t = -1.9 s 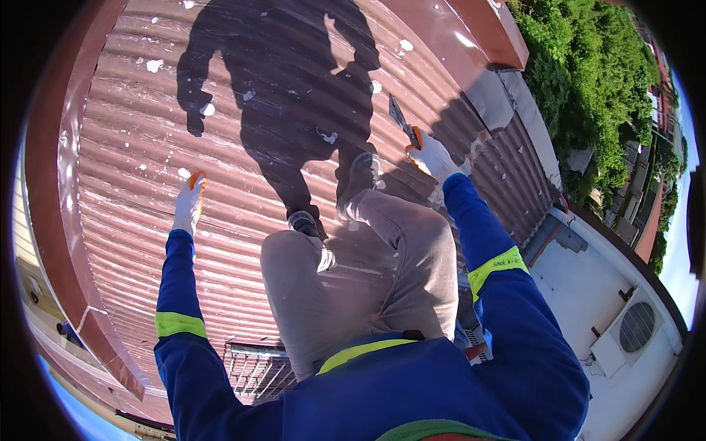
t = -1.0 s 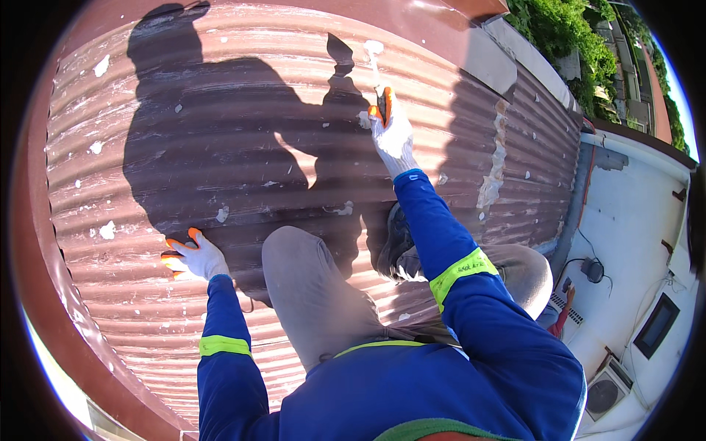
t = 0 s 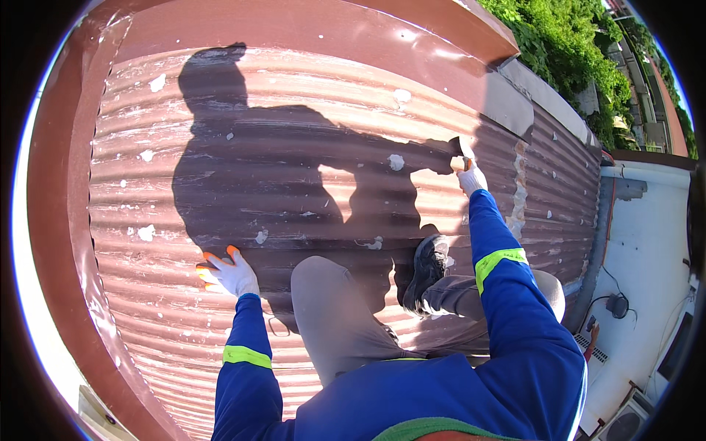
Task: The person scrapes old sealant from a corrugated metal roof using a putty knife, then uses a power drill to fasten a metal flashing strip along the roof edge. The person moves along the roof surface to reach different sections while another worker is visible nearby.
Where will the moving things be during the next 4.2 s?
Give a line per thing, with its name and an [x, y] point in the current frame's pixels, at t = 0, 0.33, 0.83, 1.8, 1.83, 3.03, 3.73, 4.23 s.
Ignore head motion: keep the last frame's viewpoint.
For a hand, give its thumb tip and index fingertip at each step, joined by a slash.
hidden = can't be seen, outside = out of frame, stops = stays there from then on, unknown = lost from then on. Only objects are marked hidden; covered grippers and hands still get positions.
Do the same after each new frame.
metal putty knife: [467, 155] [404, 124] [291, 145] [305, 247] [315, 251] [319, 234] [316, 243] [318, 228]
left hand: [234, 249]/[205, 254] [205, 254]/[180, 257] [203, 249]/[180, 252] stops
right hand: [460, 168]/[466, 159] [406, 146]/[416, 130] [311, 170]/[307, 143] [317, 263]/[310, 239] [325, 266]/[320, 241] [333, 251]/[327, 229] [319, 256]/[316, 234] [330, 248]/[330, 227]

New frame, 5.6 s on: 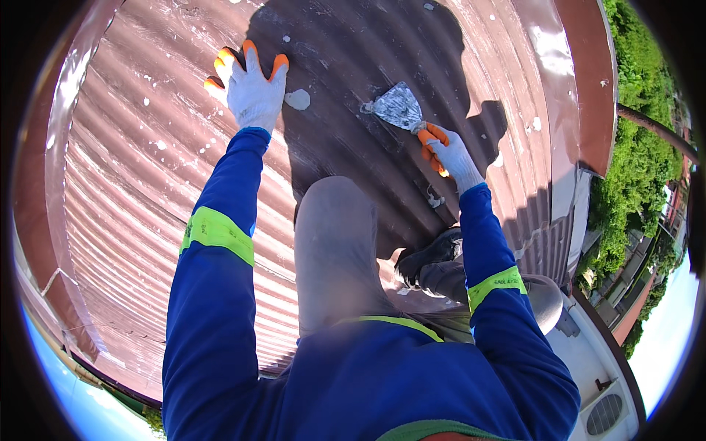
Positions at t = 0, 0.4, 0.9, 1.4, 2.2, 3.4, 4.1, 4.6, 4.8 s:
metal putty knife: [414, 123] [433, 125] [428, 116] [440, 134] [417, 141] [352, 112] [415, 105] [363, 80] [346, 83]
left hand: [286, 62]/[248, 44] [284, 63]/[248, 44] [285, 64]/[247, 42] [340, 99]/[337, 66] [261, 51]/[242, 47] [263, 102]/[234, 74] [265, 101]/[236, 75] stops
right hand: [429, 136]/[424, 125] [433, 140]/[422, 133] [425, 135]/[419, 123] [444, 149]/[437, 139] [423, 156]/[419, 144] [388, 132]/[375, 119] [393, 124]/[404, 112] [366, 104]/[378, 90] [349, 109]/[358, 88]

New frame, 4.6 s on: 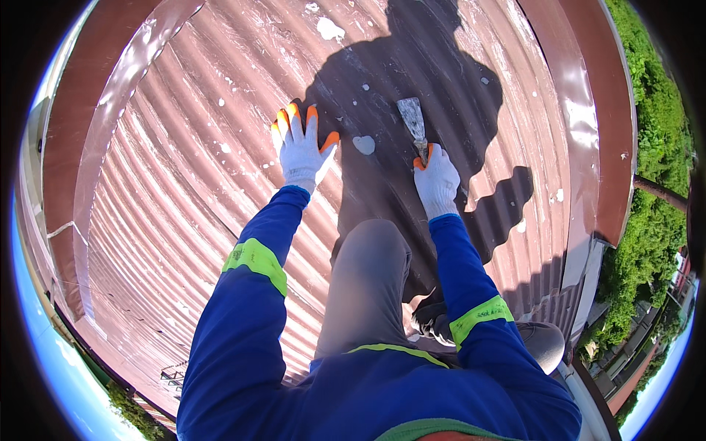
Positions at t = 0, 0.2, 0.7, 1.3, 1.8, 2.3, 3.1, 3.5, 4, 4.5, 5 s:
metal putty knife: [419, 138] [405, 138] [375, 59] [426, 31] [427, 30] [446, 105] [448, 105] [501, 151] [446, 179] [482, 153] [509, 184]
left hand: [334, 139]/[312, 108] [334, 140]/[313, 110] [337, 143]/[314, 109] [334, 144]/[312, 112] [332, 139]/[311, 111] [331, 138]/[309, 110] [333, 135]/[312, 107] [328, 134]/[310, 106] [325, 133]/[308, 105] [345, 134]/[332, 104] [415, 156]/[420, 157]
right hand: [418, 161]/[430, 150] [404, 162]/[414, 145] [365, 87]/[383, 62] [421, 56]/[437, 37] [425, 61]/[439, 41] [438, 137]/[453, 119] [437, 141]/[453, 116] [483, 179]/[505, 163] [449, 211]/[462, 190] [487, 198]/[498, 169] [503, 221]/[519, 195]

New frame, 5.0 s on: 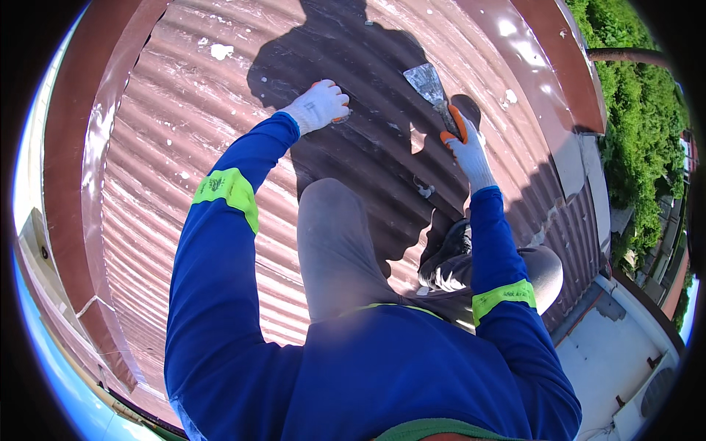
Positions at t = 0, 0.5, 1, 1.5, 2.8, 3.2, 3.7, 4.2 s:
metal putty knife: [438, 101] [409, 115] [401, 122] [406, 139] [561, 248] [558, 235] [545, 221] [542, 220]
left hand: [337, 116]/[343, 114] [324, 133]/[330, 111] [313, 115]/[306, 111] [272, 165]/[266, 128] [296, 170]/[276, 133] [301, 175]/[277, 131] [303, 179]/[282, 134] [308, 181]/[286, 137]
right hand: [449, 139]/[454, 108] [410, 146]/[419, 123] [398, 150]/[408, 131] [398, 162]/[399, 158] [556, 267]/[563, 254] [552, 255]/[554, 248] [541, 243]/[546, 233] [537, 247]/[546, 234]

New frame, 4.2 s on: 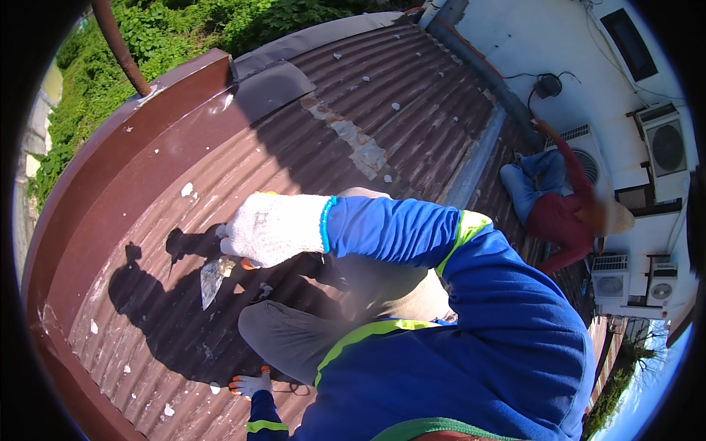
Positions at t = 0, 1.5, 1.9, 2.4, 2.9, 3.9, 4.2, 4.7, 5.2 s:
metal putty knife: [221, 271] [222, 266] [221, 272] [223, 272] [237, 288] [237, 289] [236, 285] [229, 286] [211, 330]
right hand: [252, 262]/[243, 246] [252, 260]/[245, 245] [252, 263]/[245, 247] [257, 261]/[250, 249] [269, 273]/[257, 260] [272, 272]/[263, 258] [270, 268]/[261, 256] [272, 255]/[247, 244] [231, 308]/[212, 308]

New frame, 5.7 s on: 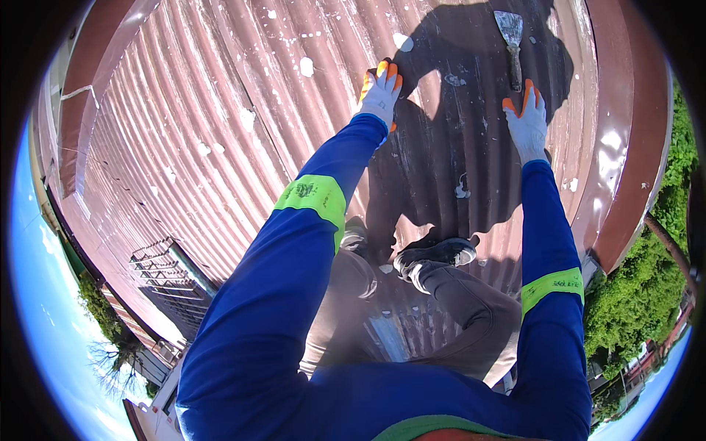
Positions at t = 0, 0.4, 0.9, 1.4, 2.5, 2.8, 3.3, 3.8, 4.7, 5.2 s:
left hand: [400, 130]/[400, 86] [298, 271]/[292, 255] [210, 332]/[222, 329] [167, 296]/[179, 286] [71, 272]/[91, 258] [96, 292]/[107, 291] [87, 269]/[102, 257] [111, 292]/[135, 297] [104, 282]/[120, 278] [82, 186]/[95, 187]
right hand: [506, 110]/[529, 88] [516, 354]/[519, 337] [585, 323]/[590, 274] unknown

